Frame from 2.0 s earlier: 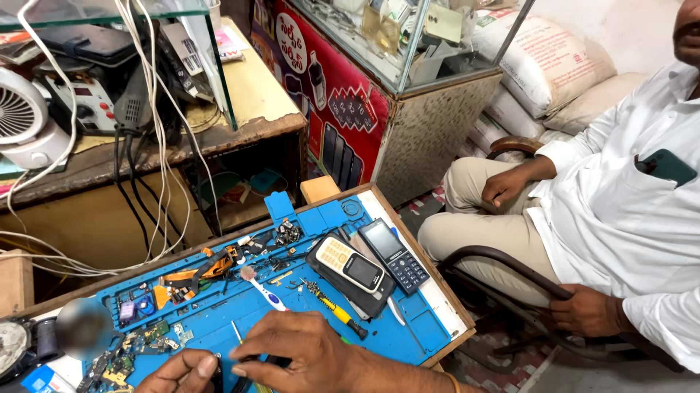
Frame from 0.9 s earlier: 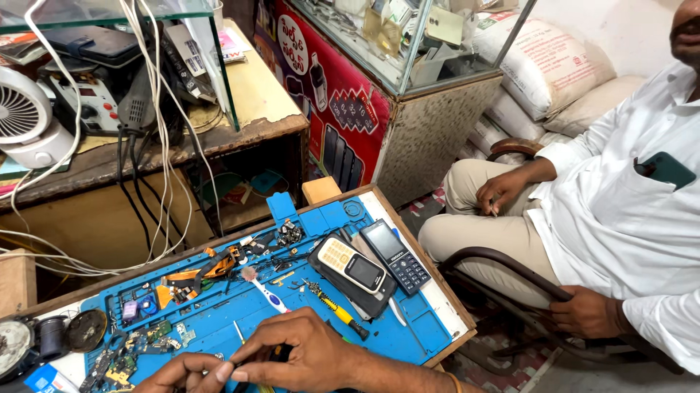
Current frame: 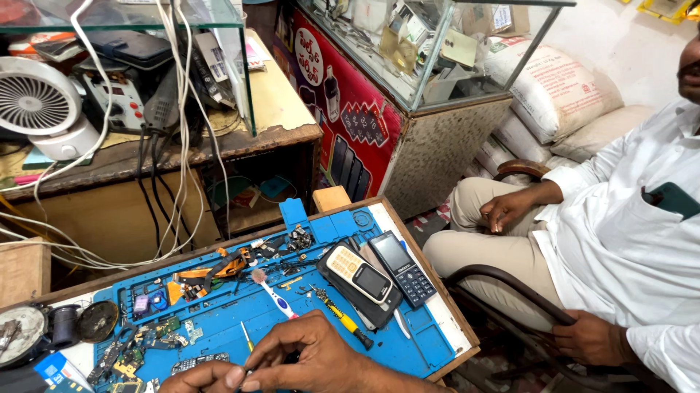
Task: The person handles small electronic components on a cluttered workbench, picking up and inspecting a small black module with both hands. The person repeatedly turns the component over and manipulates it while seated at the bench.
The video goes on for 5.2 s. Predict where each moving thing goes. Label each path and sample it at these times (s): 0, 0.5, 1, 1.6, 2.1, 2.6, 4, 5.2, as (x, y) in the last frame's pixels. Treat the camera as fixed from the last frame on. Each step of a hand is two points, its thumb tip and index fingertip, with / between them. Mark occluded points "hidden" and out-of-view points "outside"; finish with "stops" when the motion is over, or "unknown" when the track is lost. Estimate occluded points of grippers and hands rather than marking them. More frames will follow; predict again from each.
small black square module with silver back: (247, 374) (262, 379) (270, 358) (281, 328) (255, 372) hidden hidden hidden
tiny black camera module with flex connector: hidden hidden hidden (229, 373) (243, 389) hidden hidden hidden
left hand: (242, 367)/(242, 375) (248, 385)/(249, 383) (260, 367)/(258, 364) (185, 312)/(255, 297) (176, 328)/(261, 296) (258, 338)/(281, 319) (236, 361)/(242, 348) (234, 355)/(238, 331)
right hand: (258, 380)/(255, 364) (264, 392)/(254, 372) (264, 377)/(258, 358) (282, 341)/(276, 319) (268, 383)/(251, 357) (277, 355)/(267, 330) (255, 373)/(246, 350) (283, 315)/(271, 315)

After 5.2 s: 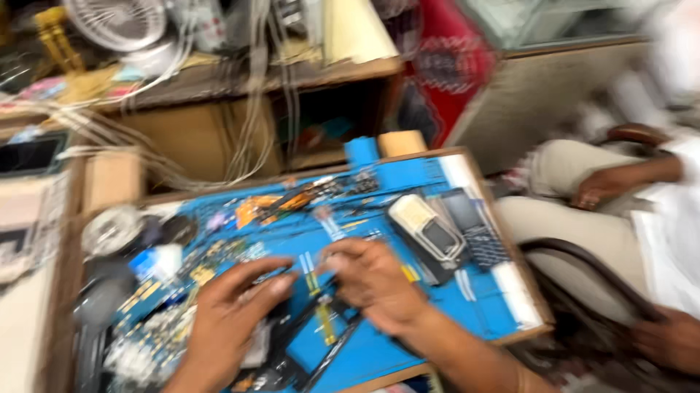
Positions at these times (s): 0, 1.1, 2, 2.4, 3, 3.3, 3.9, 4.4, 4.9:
small black square module with silver back: hidden (337, 260) (334, 260) (328, 265) (326, 274) (352, 240) hidden hidden hidden
tiny black camera module with flex connector: hidden (318, 264) (318, 262) (311, 265) (290, 276) (278, 282) (299, 284) (309, 265) (316, 267)
left hand: (282, 289)/(287, 268) (309, 281)/(316, 259) (308, 275)/(316, 253) (304, 280)/(311, 254) (314, 293)/(316, 264) (230, 235)/(288, 219) (253, 248)/(303, 223) (297, 264)/(316, 251) (302, 266)/(319, 255)
right hand: (333, 261)/(321, 258) (357, 255)/(341, 257) (352, 255)/(345, 263) (348, 258)/(345, 264) (345, 265)/(341, 261) (364, 233)/(345, 236) (314, 292)/(312, 265) (333, 271)/(331, 246) (328, 280)/(327, 251)

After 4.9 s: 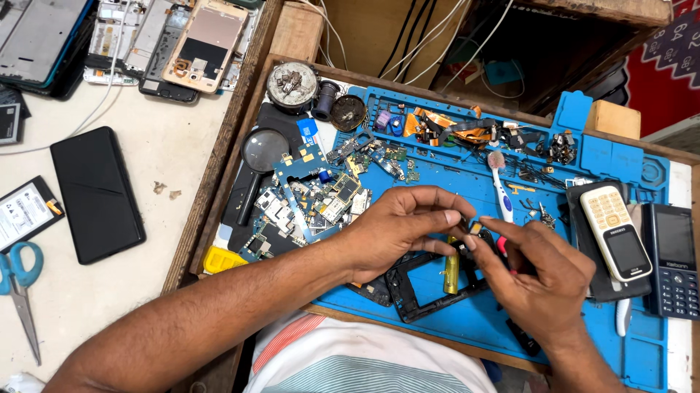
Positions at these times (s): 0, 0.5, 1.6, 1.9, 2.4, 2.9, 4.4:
left hand: (453, 216)/(470, 213) (450, 217)/(469, 215) (456, 226)/(455, 230) (456, 234)/(455, 240) (455, 222)/(451, 214) (463, 261)/(466, 249) (443, 267)/(436, 232)
right hand: (472, 243)/(489, 215) (469, 243)/(483, 218) (465, 246)/(478, 216) (464, 257)/(471, 227) (496, 233)/(484, 184) (539, 212)/(456, 195) (435, 273)/(442, 250)

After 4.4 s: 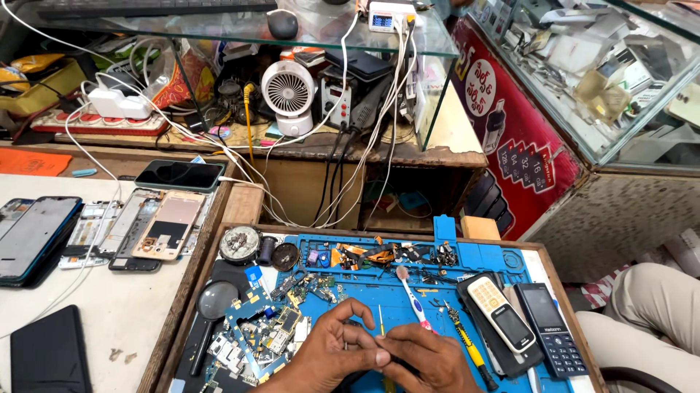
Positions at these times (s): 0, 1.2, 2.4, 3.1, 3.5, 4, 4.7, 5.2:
small black square module with silver back: hidden (423, 332) (396, 324) (442, 319) (427, 316) (419, 312) (405, 310) (393, 316)
left hand: (382, 356)/(373, 326) (401, 359)/(401, 338) (388, 333)/(401, 312) (380, 314)/(396, 301) (381, 316)/(396, 300) (377, 308)/(396, 300) (387, 323)/(390, 307) (389, 331)/(390, 314)
right hand: (383, 367)/(384, 343) (497, 288)/(413, 265) (402, 340)/(401, 312) (455, 322)/(444, 301) (444, 319)/(438, 304) (429, 326)/(424, 300) (410, 327)/(410, 296) (401, 334)/(400, 305)

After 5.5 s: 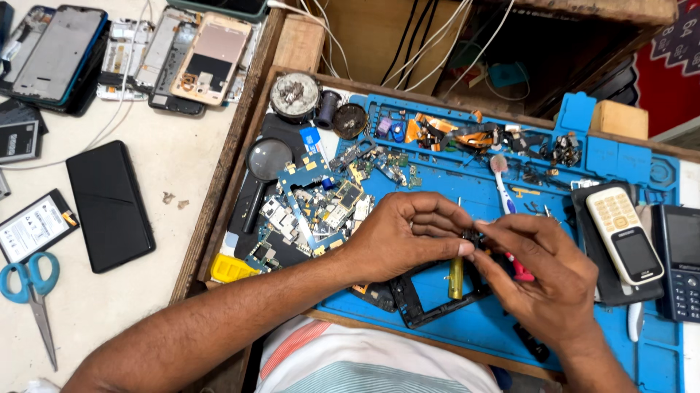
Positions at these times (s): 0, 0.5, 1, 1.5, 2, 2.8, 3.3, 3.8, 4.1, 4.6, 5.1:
small black square module with silver back: (474, 237) (474, 252) (474, 250) (480, 242) (486, 236) (454, 255) (448, 256) (449, 254) (456, 259) (467, 253) (473, 244)
left hand: (461, 249)/(466, 227) (464, 257)/(470, 218) (467, 262)/(474, 216) (463, 244)/(466, 213) (463, 243)/(468, 213) (447, 260)/(445, 231) (442, 261)/(433, 236) (440, 261)/(434, 239) (443, 257)/(442, 241) (452, 253)/(450, 234) (462, 255)/(454, 227)
right hand: (474, 255)/(484, 223) (468, 268)/(477, 237) (467, 266)/(478, 234) (472, 257)/(484, 227) (480, 253)/(492, 220) (451, 273)/(463, 240) (444, 269)/(456, 248) (444, 272)/(457, 247) (449, 273)/(461, 250) (460, 269)/(475, 239) (470, 264)/(485, 234)

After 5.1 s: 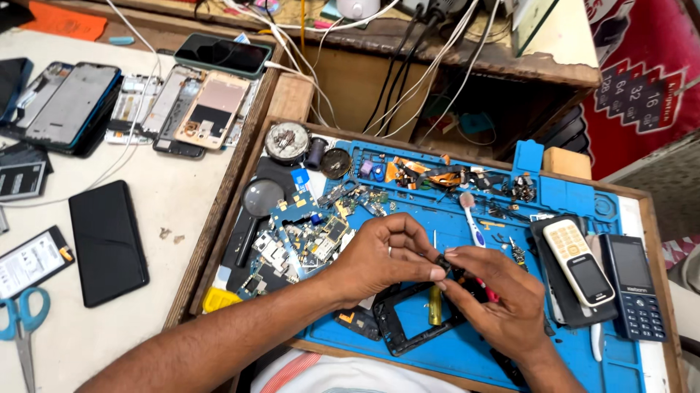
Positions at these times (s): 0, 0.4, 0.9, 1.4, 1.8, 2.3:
left hand: (435, 274)/(427, 250) (435, 261)/(442, 238) (436, 278)/(444, 246) (441, 281)/(443, 249) (437, 279)/(441, 244) (437, 273)/(442, 234)

